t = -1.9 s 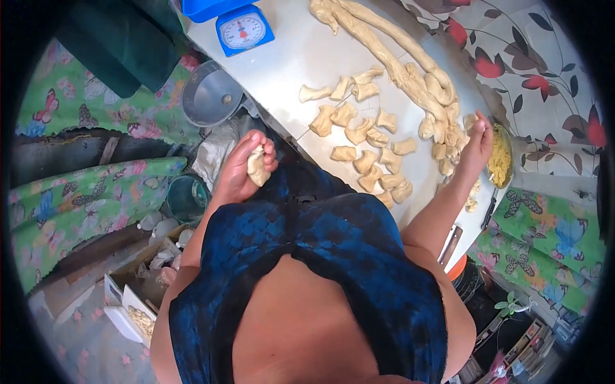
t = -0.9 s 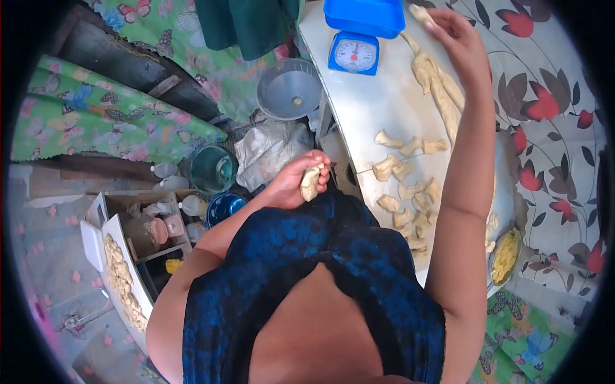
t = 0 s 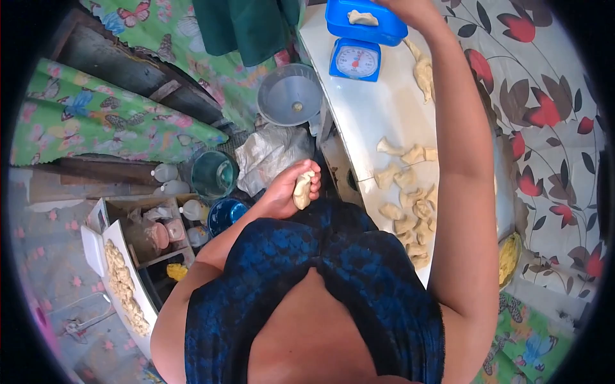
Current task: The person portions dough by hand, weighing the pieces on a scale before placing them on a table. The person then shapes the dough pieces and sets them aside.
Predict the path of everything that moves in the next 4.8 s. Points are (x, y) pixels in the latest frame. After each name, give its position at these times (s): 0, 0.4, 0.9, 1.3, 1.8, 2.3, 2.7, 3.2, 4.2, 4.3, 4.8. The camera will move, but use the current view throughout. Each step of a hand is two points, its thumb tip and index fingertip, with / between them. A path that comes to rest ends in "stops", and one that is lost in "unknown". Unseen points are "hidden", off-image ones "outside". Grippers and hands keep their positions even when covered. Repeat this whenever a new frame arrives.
elongated dough lump: (303, 190) (312, 198) (314, 198) (313, 195) (313, 191) (310, 193) (314, 188) (311, 195) (305, 187) (306, 187) (296, 184)
small dough scrap: hidden hidden hidden hidden hidden hidden hidden (342, 169) (426, 82) (425, 53) (391, 27)
left hand: (308, 163)/(316, 171) (324, 174)/(331, 169) (325, 173)/(336, 161) (300, 150)/(333, 151) (304, 151)/(333, 153) (325, 170)/(333, 168) (326, 171)/(331, 172) (327, 173)/(329, 173) (309, 167)/(314, 172) (312, 167)/(315, 172) (298, 161)/(303, 172)
right hand: outside (351, 146)/(341, 124) (337, 172)/(333, 166) (334, 179)/(319, 173) (334, 172)/(326, 161) (336, 174)/(330, 170) (339, 181)/(333, 172) (335, 176)/(335, 172) (428, 83)/(418, 75) (431, 51)/(426, 43) outside

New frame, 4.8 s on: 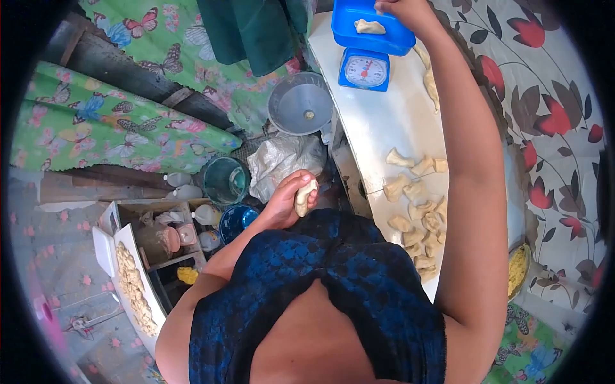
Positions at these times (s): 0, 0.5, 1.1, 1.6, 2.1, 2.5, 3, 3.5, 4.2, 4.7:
elongated dough lump: (305, 197) (305, 197) (307, 199) (306, 200) (306, 197) (324, 169) (377, 211) (355, 220) (346, 215) (341, 208)
cut dough piece: (370, 27) (370, 27) (370, 27) (370, 27) (363, 21) (360, 70) (393, 195) (384, 209) (500, 242) hidden
cut dough piece: hidden hidden hidden hidden hidden hidden (455, 244) (455, 244) (455, 244) (492, 197)
small dough scrap: (398, 35) (369, 17) (368, 19) (368, 19) hidden hidden hidden hidden hidden hidden
left hand: (306, 174)/(312, 184) (307, 174)/(312, 186) (307, 173)/(315, 189) (311, 177)/(315, 186) (312, 182)/(317, 181) (334, 136)/(348, 135) (383, 202)/(392, 201) (381, 199)/(387, 201) (372, 200)/(377, 204) (364, 194)/(370, 199)
right hand: (384, 4)/outside (376, 9)/(369, 5) (392, 3)/(386, 0) (387, 6)/(382, 1) (367, 33)/(361, 18) (365, 82)/(372, 62) (392, 210)/(395, 184) (387, 224)/(388, 203) (499, 236)/(503, 234) (486, 201)/(490, 194)

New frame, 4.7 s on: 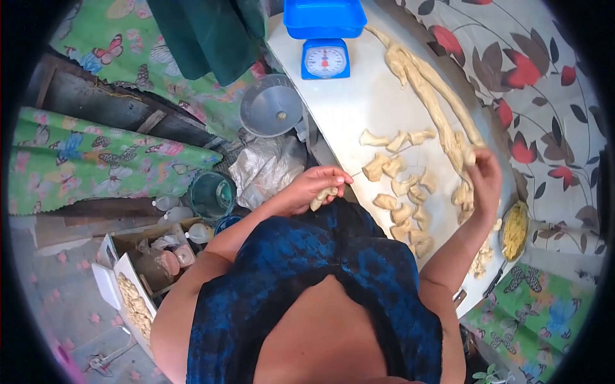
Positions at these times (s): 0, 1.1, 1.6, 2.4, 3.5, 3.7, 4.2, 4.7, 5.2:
elongated dough lump: (322, 197) (309, 193) (317, 191) (315, 190) (297, 177) (292, 175) stops
cut dough piece: (471, 156) (322, 18) stops
small dough scrap: hidden hidden hidden hidden outside (322, 8) stops
left hand: (342, 179)/(350, 183) (319, 175)/(332, 169) (311, 158)/(330, 150) (327, 173)/(331, 172) (301, 167)/(305, 168) (294, 165)/(298, 166) (288, 165)/(292, 166) (294, 167)/(297, 169) (293, 167)/(297, 168)
right hand: (466, 163)/(469, 155) outside (330, 191)/(326, 179) (334, 179)/(328, 171) outside (324, 2)/outside outside outside (323, 6)/outside

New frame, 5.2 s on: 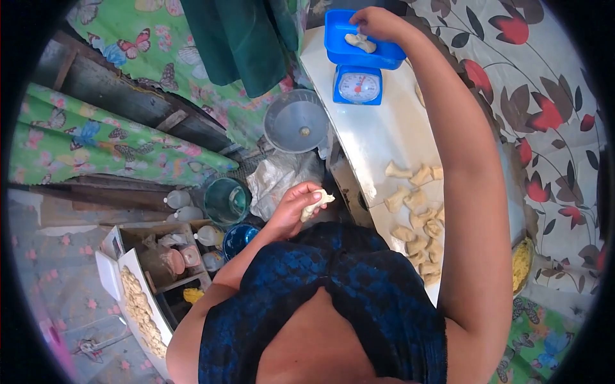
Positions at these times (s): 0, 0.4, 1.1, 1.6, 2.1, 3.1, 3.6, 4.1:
elongated dough lump: (315, 204) (311, 205) (327, 213) (346, 226) (353, 224) (325, 211) (329, 214) (353, 228)
cut dough piece: (360, 42) (359, 44) (446, 179) (508, 250) hidden hidden hidden hidden
cut dough piece: (444, 214) (444, 214) (444, 214) (444, 214) (444, 214) (362, 37) stops
left hand: (319, 193)/(322, 194) (313, 195)/(317, 194) (331, 201)/(333, 203) (352, 215)/(354, 216) (359, 213)/(361, 215) (329, 199)/(332, 201) (333, 213)/(338, 206) (365, 223)/(369, 221)
right hand: (360, 28)/(352, 20) (352, 40)/(343, 28) (453, 180)/(446, 164) (509, 257)/(511, 246) (464, 237)/(475, 219) (361, 30)/(358, 23) (379, 93)/(374, 74) (370, 231)/(364, 216)

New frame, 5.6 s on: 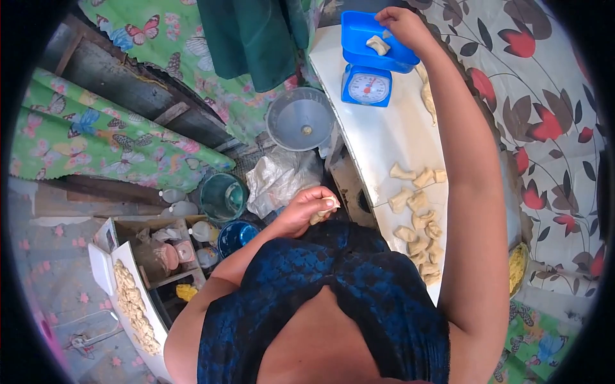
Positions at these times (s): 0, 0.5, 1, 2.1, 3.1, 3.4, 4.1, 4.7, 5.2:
elongated dough lump: (324, 210) (320, 208) (322, 210) (321, 208) (355, 231) (357, 234) (361, 234) (352, 233) (331, 222)
cut dough piece: (378, 45) (378, 45) (378, 45) (374, 47) (428, 231) (457, 231) (519, 292) hidden hidden
cut dough piece: (433, 230) (433, 230) (433, 230) (433, 230) (433, 230) (433, 230) (433, 230) (446, 211) (390, 38)
left hand: (332, 202)/(335, 204) (329, 198)/(332, 202) (330, 199)/(333, 203) (330, 197)/(332, 199) (367, 224)/(367, 227) (367, 226)/(368, 229) (371, 222)/(372, 228) (364, 220)/(372, 217) (341, 205)/(345, 215)
right hand: (384, 21)/(379, 17) (400, 21)/(396, 17) (401, 24)/(392, 20) (370, 40)/(363, 22) (431, 235)/(438, 218) (457, 238)/(466, 228) (520, 286)/(527, 282) (444, 217)/(449, 203) (393, 33)/(394, 22)

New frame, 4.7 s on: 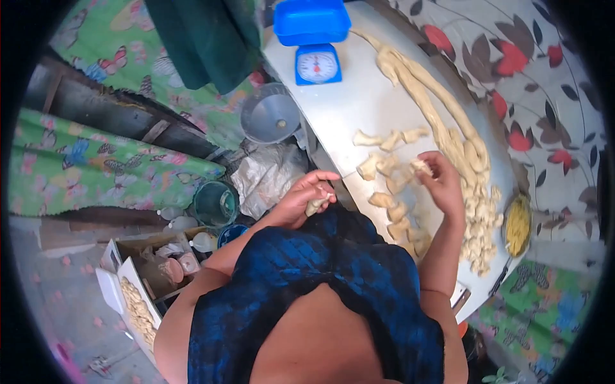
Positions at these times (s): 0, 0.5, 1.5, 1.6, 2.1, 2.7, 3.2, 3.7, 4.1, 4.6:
elongated dough lump: (317, 204) (296, 198) (301, 198) (305, 200) (302, 196) (276, 157) (319, 139) (339, 178) (334, 178) (295, 182)
cut dough piece: (420, 168) (318, 13) (306, 26) (306, 26) (306, 26) (316, 20) (366, 147) (374, 157) (379, 158) (402, 38)
left hand: (327, 188)/(335, 184) (303, 179)/(309, 188) (308, 183)/(315, 186) (313, 184)/(320, 185) (310, 189)/(318, 184) (285, 133)/(292, 128) (344, 142)/(347, 137) (363, 161)/(362, 155) (350, 166)/(350, 164) (303, 161)/(305, 165)
right hand: (418, 175)/(420, 159) (319, 8)/outside (400, 29)/(396, 18) (414, 38)/(409, 26) (327, 4)/outside (312, 14)/(308, 12) (369, 146)/(369, 136) (360, 162)/(365, 142) (367, 160)/(369, 152) (400, 29)/(397, 19)

